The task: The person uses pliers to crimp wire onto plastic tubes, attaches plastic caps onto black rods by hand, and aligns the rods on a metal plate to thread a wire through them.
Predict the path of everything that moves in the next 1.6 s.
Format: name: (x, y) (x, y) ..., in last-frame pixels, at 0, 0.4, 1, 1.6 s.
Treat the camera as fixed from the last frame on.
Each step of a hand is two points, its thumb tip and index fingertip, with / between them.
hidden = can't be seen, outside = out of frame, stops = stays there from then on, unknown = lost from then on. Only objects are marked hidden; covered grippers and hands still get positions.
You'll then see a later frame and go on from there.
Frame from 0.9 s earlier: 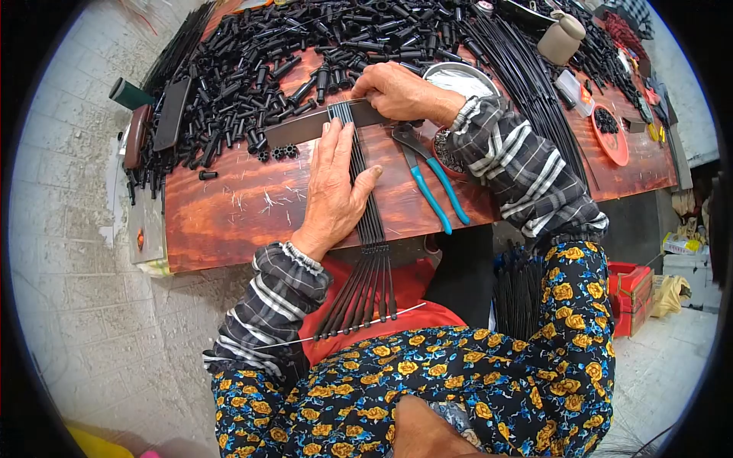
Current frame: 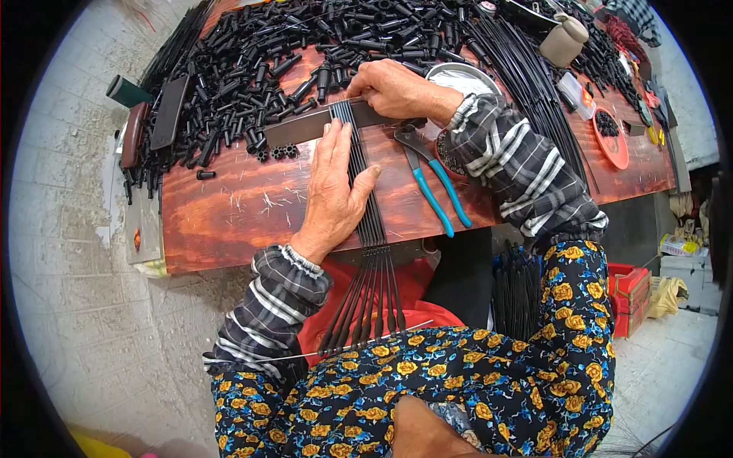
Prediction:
right hand: (366, 94)/(351, 94) (351, 91)/(340, 78) (459, 91)/(459, 84) (389, 97)/(373, 94)

